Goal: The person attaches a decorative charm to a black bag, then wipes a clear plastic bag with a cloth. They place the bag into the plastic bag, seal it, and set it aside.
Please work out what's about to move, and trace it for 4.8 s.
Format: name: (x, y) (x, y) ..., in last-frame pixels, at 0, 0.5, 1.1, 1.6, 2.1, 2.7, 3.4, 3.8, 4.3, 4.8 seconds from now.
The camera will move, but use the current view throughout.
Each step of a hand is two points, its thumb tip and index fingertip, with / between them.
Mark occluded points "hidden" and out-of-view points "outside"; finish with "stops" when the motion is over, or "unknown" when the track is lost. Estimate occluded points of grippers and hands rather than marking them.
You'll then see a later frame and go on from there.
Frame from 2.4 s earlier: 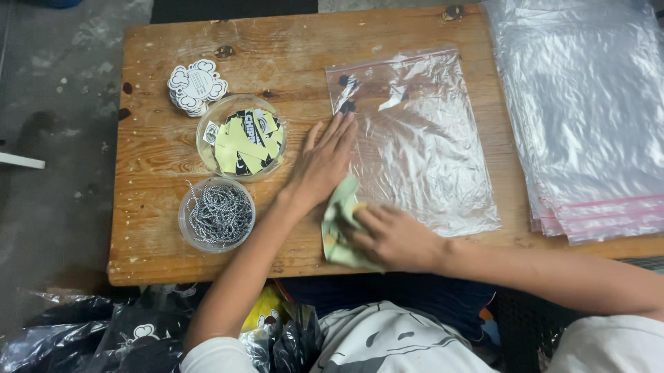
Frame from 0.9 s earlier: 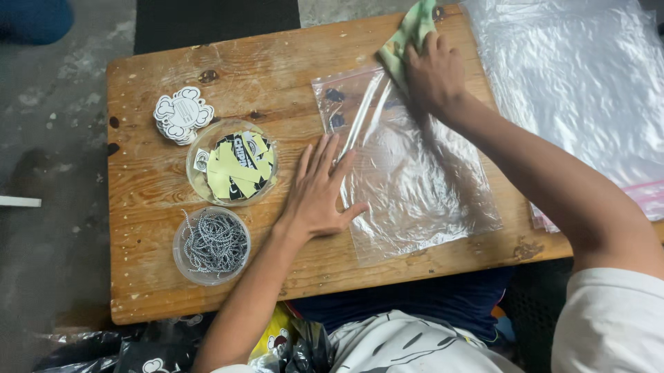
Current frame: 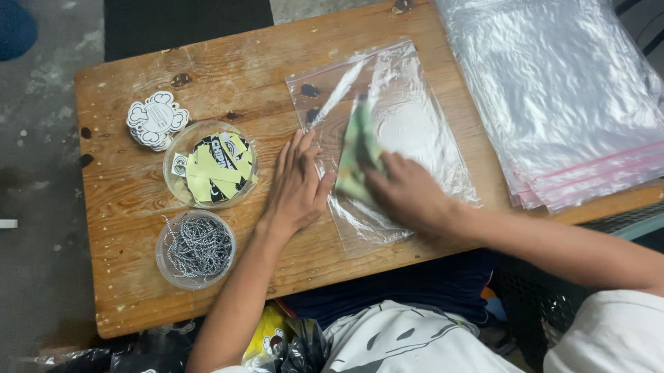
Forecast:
green cloth: (360, 153) (441, 116) (362, 171) (310, 129) (376, 212) (401, 166) (559, 78) (570, 90) stops
clear zip plastic bag: (384, 145) (384, 145) (384, 145) (384, 145) (384, 145) (384, 145) (393, 139) (377, 116) (382, 138) (374, 130)
left hand: (333, 175)/(321, 155) (331, 175)/(321, 152) (325, 170)/(321, 145) (307, 174)/(302, 131) (349, 192)/(339, 147) (361, 213)/(367, 190) (375, 210)/(384, 208) (243, 60)/(259, 51) (375, 212)/(370, 197) (372, 214)/(366, 211)
right hand: (369, 190)/(359, 175) (445, 142)/(440, 115) (374, 203)/(359, 184) (306, 143)/(296, 128) (397, 228)/(382, 211) (422, 183)/(410, 164) (549, 125)/(559, 70) (467, 132)/(466, 146) (418, 96)/(422, 98) (424, 172)/(426, 150)

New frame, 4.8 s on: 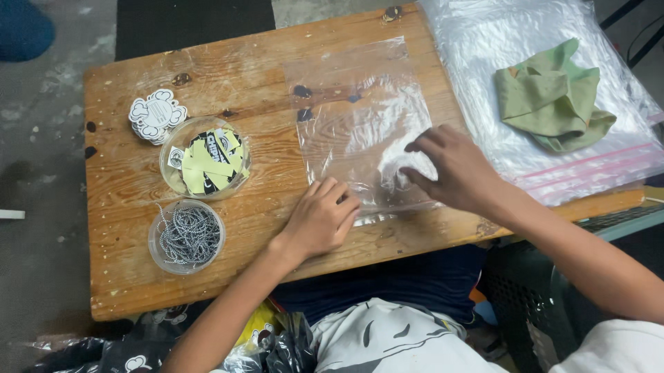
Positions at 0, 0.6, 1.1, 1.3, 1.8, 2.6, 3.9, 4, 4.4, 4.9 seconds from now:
clear zip plastic bag: (363, 133) (362, 134) (358, 109) stops
black pouch with bear tag: hidden hidden hidden hidden (587, 333) (619, 324) (384, 201) (369, 196) (379, 194) (384, 196)
left hand: (358, 212)/(353, 209) (327, 216)/(327, 203) (351, 239)/(318, 208) (395, 239)/(373, 208) (603, 320)/(597, 306) (587, 296)/(587, 260) (349, 173)/(336, 169) (342, 174)/(335, 175) (344, 172)/(336, 169) (363, 180)/(350, 174)
right hand: (407, 172)/(409, 151) (429, 183)/(425, 177) (422, 213)/(427, 181) (483, 232)/(480, 207) (624, 353)/(639, 359) (632, 356)/(661, 360) (426, 201)/(419, 150) (414, 201)/(405, 145) (411, 173)/(424, 155) (412, 171)/(414, 140)

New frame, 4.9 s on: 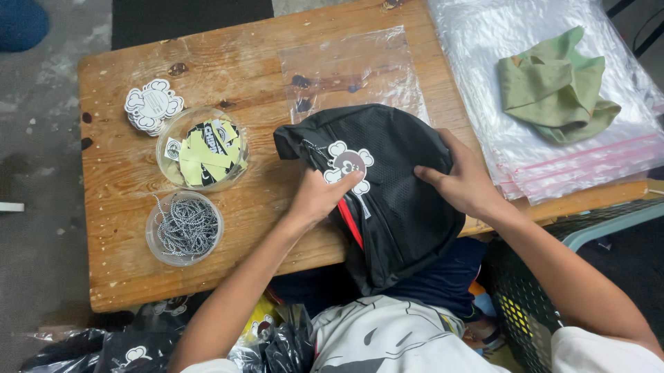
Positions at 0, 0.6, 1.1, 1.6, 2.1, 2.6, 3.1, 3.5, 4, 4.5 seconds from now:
clear zip plastic bag: (351, 81) (351, 81) (351, 81) (351, 81) (351, 81) (351, 81) (354, 113) (351, 104) (338, 115) (343, 101)
black pouch with bear tag: (384, 191) (391, 187) (391, 189) (387, 190) (367, 176) (384, 186) (457, 220) (420, 246) (437, 211) (412, 198)
left hand: (363, 175)/(350, 169) (348, 197)/(340, 163) (364, 163)/(340, 157) (364, 177)/(351, 166) (389, 163)/(378, 160) (413, 170)/(394, 181) (363, 206)/(356, 200) (368, 183)/(368, 185) (379, 168)/(375, 171) (408, 149)/(403, 153)
right hand: (412, 165)/(415, 134) (420, 162)/(423, 135) (421, 162)/(424, 135) (420, 167)/(424, 127) (367, 221)/(406, 159) (411, 205)/(421, 166) (485, 219)/(484, 200) (456, 242)/(443, 215) (462, 213)/(475, 197) (423, 186)/(442, 167)

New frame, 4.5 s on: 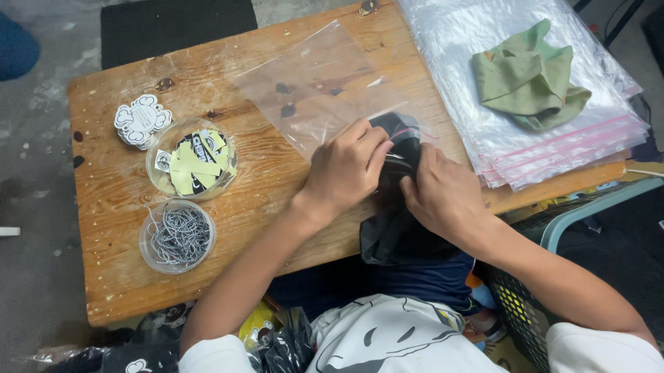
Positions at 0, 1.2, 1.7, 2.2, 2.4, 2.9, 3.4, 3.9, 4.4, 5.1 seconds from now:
clear zip plastic bag: (327, 104) (346, 100) (343, 101) (346, 101) (346, 102) (351, 104) (352, 102) (352, 103) (352, 109) (352, 116)
black pouch with bear tag: (399, 192) (372, 184) (366, 168) (363, 158) (362, 154) (363, 140) (360, 117) (356, 109) (357, 114) (358, 108)
left hand: (388, 142)/(384, 147) (339, 189)/(326, 184) (334, 186)/(326, 182) (339, 200)/(324, 185) (339, 193)/(324, 191) (347, 228)/(325, 193) (352, 191)/(318, 181) (315, 202)/(319, 177) (345, 200)/(323, 182) (315, 214)/(324, 193)
right hand: (408, 179)/(425, 159) (418, 172)/(430, 150) (416, 165)/(423, 141) (415, 174)/(421, 142) (419, 165)/(423, 142) (413, 199)/(425, 156) (421, 172)/(424, 154) (435, 181)/(424, 155) (425, 175)/(421, 153) (432, 191)/(426, 168)

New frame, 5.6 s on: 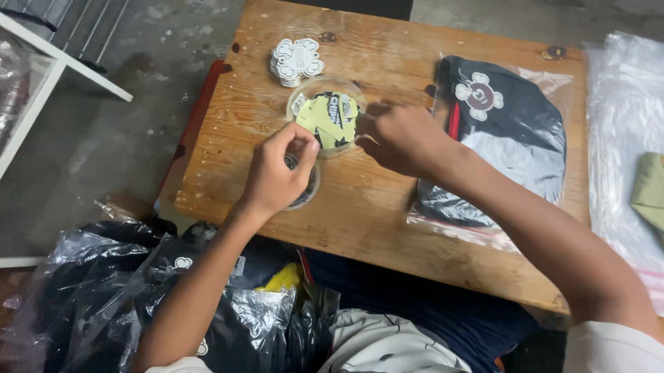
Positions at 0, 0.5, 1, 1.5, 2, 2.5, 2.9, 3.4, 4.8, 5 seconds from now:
clear zip plastic bag: (493, 150) (493, 150) (493, 150) (510, 151) (507, 144) (518, 145) (515, 149) (504, 149) stops
narrow black logo sticker: hidden (313, 116) (483, 156) (502, 246) (504, 148) (502, 152) stops
left hand: (317, 144)/(317, 147) (291, 124)/(293, 103) (461, 152)/(470, 153) (481, 212)/(483, 206) (471, 221)/(489, 198) (469, 205)/(478, 203) (462, 162)/(468, 144) (468, 146)/(466, 124) (501, 253)/(521, 220) (499, 254)/(521, 220)
right hand: (362, 144)/(364, 133) (324, 119)/(330, 119) (512, 159)/(513, 148) (527, 321)/(531, 268) (468, 212)/(518, 171) (433, 173)/(448, 136) (431, 179)/(450, 138) (434, 185)/(455, 145) (569, 253)/(573, 255) (564, 251)/(568, 257)

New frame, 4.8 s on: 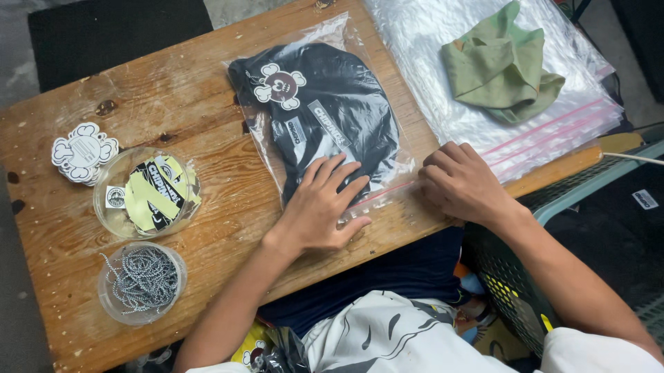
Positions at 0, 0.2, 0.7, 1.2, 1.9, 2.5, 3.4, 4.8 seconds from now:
left hand: (369, 219)/(368, 179) (369, 221)/(368, 179) (358, 217)/(369, 179) (340, 208)/(355, 175) (331, 218)/(347, 176) (331, 221)/(348, 176) (331, 222)/(348, 179) (329, 222)/(343, 168)
right hand: (424, 178)/(428, 178) (419, 181)/(424, 183) (409, 184)/(423, 185) (412, 187)/(418, 190) (408, 186)/(415, 188) (395, 187)/(407, 185) (386, 195)/(395, 193) (371, 207)/(380, 201)

